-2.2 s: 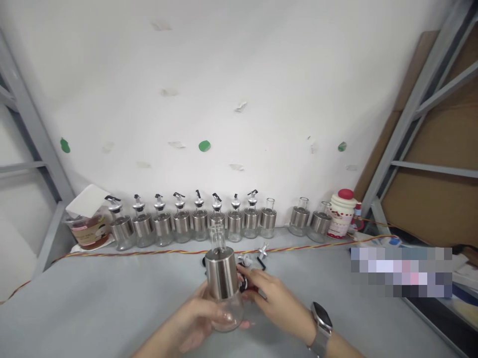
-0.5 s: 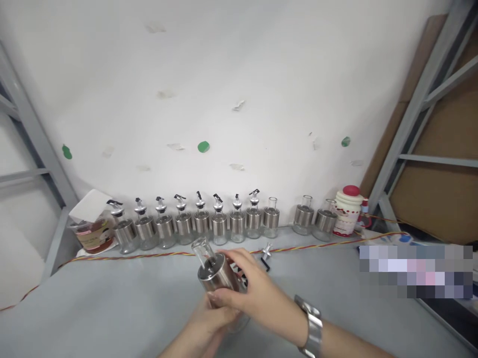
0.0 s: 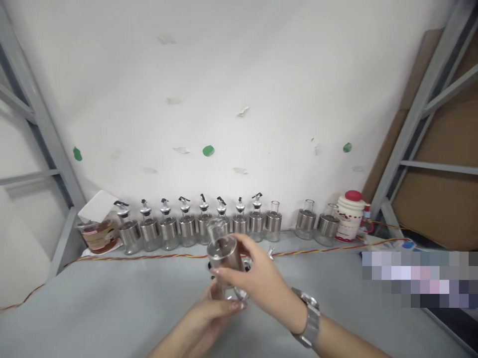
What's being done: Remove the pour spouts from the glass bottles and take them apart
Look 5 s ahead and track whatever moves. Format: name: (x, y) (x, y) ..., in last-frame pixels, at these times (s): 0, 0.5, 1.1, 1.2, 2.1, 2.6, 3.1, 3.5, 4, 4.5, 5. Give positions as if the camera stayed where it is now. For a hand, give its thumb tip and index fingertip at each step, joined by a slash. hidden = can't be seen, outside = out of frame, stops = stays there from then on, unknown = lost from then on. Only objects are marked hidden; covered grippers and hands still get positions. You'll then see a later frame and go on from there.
glass bottle with steel sleeve: (226, 262) (296, 222) (294, 227) stops
silver pour spout: (236, 282) (233, 284) (234, 283) (234, 281) (233, 277) (233, 279) (232, 282) (235, 283) (242, 285) (248, 295) (245, 294)
round black spout cap: hidden hidden hidden (240, 292) (232, 288) (226, 287) (225, 288) (228, 287) (233, 285) (241, 296) (237, 293)
black spout lever: hidden hidden (225, 277) (227, 269) (230, 262) (235, 269) (240, 276) hidden hidden hidden hidden
left hand: (243, 303)/(242, 268) (240, 293)/(239, 274) (243, 292)/(242, 276) (241, 288)/(242, 275) (232, 272)/(239, 277) (232, 290)/(233, 272) (230, 292)/(232, 268) (230, 293)/(233, 265) (237, 296)/(236, 287) (242, 305)/(240, 305) (236, 294)/(238, 303)
right hand: (220, 271)/(226, 238) (290, 220)/(299, 211) (289, 224)/(297, 218) (288, 225)/(296, 218) (285, 229)/(286, 229) (254, 269)/(247, 262) (247, 286)/(238, 274) (244, 292)/(237, 273) (248, 276)/(243, 278) (250, 279)/(249, 299) (249, 284)/(252, 312)

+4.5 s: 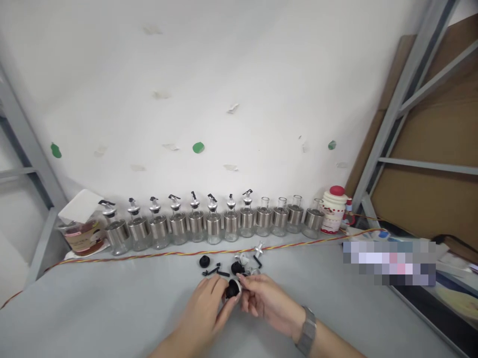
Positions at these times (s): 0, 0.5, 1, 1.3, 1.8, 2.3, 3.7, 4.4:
silver pour spout: (238, 288) (236, 288) (233, 286) (232, 285) (230, 294) (228, 286) (234, 291) (226, 281)
round black spout cap: (232, 289) (227, 287) (227, 288) (226, 286) (225, 292) (222, 287) (227, 291) (220, 283)
left hand: (232, 298)/(230, 298) (227, 288)/(229, 296) (227, 285)/(227, 299) (225, 287)/(226, 296) (225, 285)/(225, 300) (223, 278)/(224, 295) (227, 294)/(229, 301) (220, 275)/(222, 290)
right hand: (240, 272)/(239, 292) (239, 277)/(242, 304) (238, 277)/(241, 297) (236, 276)/(239, 296) (233, 284)/(242, 313) (232, 283)/(237, 302) (236, 279)/(247, 303) (236, 276)/(238, 304)

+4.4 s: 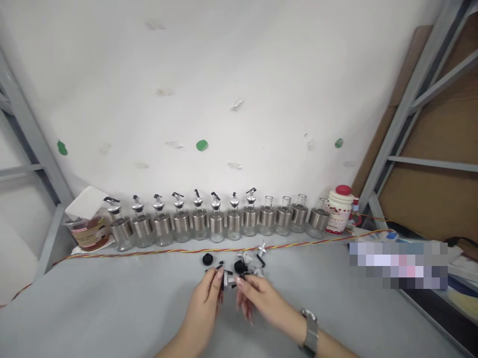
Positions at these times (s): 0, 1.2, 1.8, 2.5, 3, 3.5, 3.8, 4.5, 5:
silver pour spout: (229, 279) (227, 273) (228, 279) (231, 301) (230, 305) (232, 313) (231, 310) (235, 322) (227, 295)
round black spout cap: (223, 280) (217, 274) (220, 277) (225, 292) (226, 296) (230, 303) (229, 300) (233, 309) (222, 288)
black spout lever: hidden (233, 277) (236, 284) (238, 314) (236, 324) (238, 333) (236, 331) (242, 341) (235, 300)
left hand: (223, 273)/(225, 288) (218, 263)/(219, 282) (221, 265)/(223, 284) (228, 272)/(225, 294) (230, 275)/(229, 299) (237, 281)/(232, 306) (237, 281)/(231, 306) (242, 288)/(235, 315) (226, 271)/(223, 289)
right hand: (239, 275)/(241, 302) (243, 265)/(243, 288) (234, 294)/(234, 286) (234, 340)/(238, 304) (229, 350)/(237, 319) (227, 351)/(231, 331) (228, 352)/(229, 332) (227, 348)/(240, 353) (230, 322)/(234, 295)

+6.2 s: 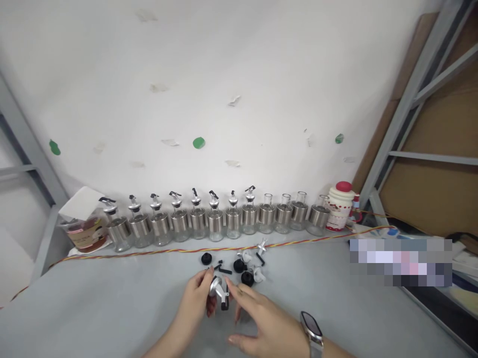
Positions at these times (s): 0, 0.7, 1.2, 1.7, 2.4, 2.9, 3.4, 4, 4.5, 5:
silver pour spout: (220, 289) (224, 298) (230, 296) (233, 295) (239, 280) (235, 288) (231, 283) (233, 289) stops
round black spout cap: (215, 286) (218, 290) (224, 292) (226, 292) (194, 268) stops
black spout lever: (225, 298) (231, 311) (239, 305) (245, 300) (247, 284) (248, 291) hidden hidden hidden hidden
left hand: (219, 265)/(218, 286) (223, 270)/(219, 289) (224, 278)/(222, 292) (224, 280)/(227, 296) (198, 263)/(190, 266) (233, 298)/(235, 276) (233, 289)/(232, 274) (234, 275)/(234, 292) (233, 274)/(231, 288) (230, 273)/(236, 285)
right hand: (233, 349)/(224, 279) (233, 357)/(219, 305) (226, 310)/(232, 309) (234, 302)/(239, 317) (235, 290)/(239, 290) (241, 296)/(238, 292) (240, 273)/(244, 287) (241, 275)/(250, 293) stops

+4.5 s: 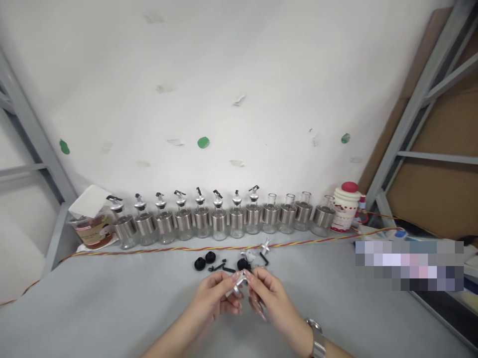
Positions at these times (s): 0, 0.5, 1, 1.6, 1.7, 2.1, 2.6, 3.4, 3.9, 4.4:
silver pour spout: (238, 286) (237, 285) (235, 284) (216, 255) (216, 257) (224, 267) (231, 281) (239, 293) (241, 298) (237, 312)
black spout lever: hidden hidden hidden (222, 246) (223, 250) (231, 259) (243, 276) hidden hidden hidden
left hand: (238, 273)/(236, 286) (235, 271)/(241, 284) (233, 270)/(239, 283) (214, 253)/(218, 254) (214, 253)/(218, 255) (225, 260)/(224, 258) (240, 290)/(232, 273) (243, 306)/(240, 290) (246, 318)/(244, 290) (252, 323)/(251, 315)
right hand: (247, 272)/(254, 291) (245, 274)/(254, 292) (245, 274)/(253, 293) (260, 256)/(261, 274) (263, 250)/(264, 262) (263, 254)/(259, 253) (247, 283)/(238, 268) (248, 283)/(245, 291) (245, 284)/(248, 290) (243, 299)/(240, 295)

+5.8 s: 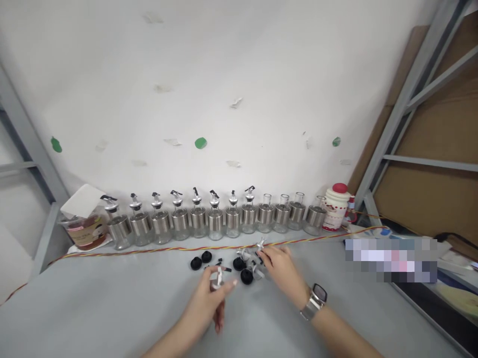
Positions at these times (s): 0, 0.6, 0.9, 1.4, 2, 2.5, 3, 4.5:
silver pour spout: (218, 279) (221, 252) (221, 252) (221, 252) (221, 252) (221, 252) (221, 252) hidden
glass bottle with steel sleeve and spout: (232, 219) (232, 219) (232, 219) (231, 216) (241, 221) (247, 257) (244, 264) (243, 259)
left hand: (235, 277)/(227, 273) (224, 270)/(224, 269) (226, 270)/(227, 272) (229, 276)/(231, 276) (222, 277)/(223, 258) (224, 283)/(224, 256) (229, 279)/(225, 254) (195, 251)/(198, 253)
right hand: (261, 249)/(260, 257) (265, 244)/(261, 236) (241, 217)/(243, 208) (232, 198)/(236, 202) (251, 206)/(256, 212) (270, 233)/(273, 236) (263, 241)/(266, 252) (260, 269)/(255, 269)

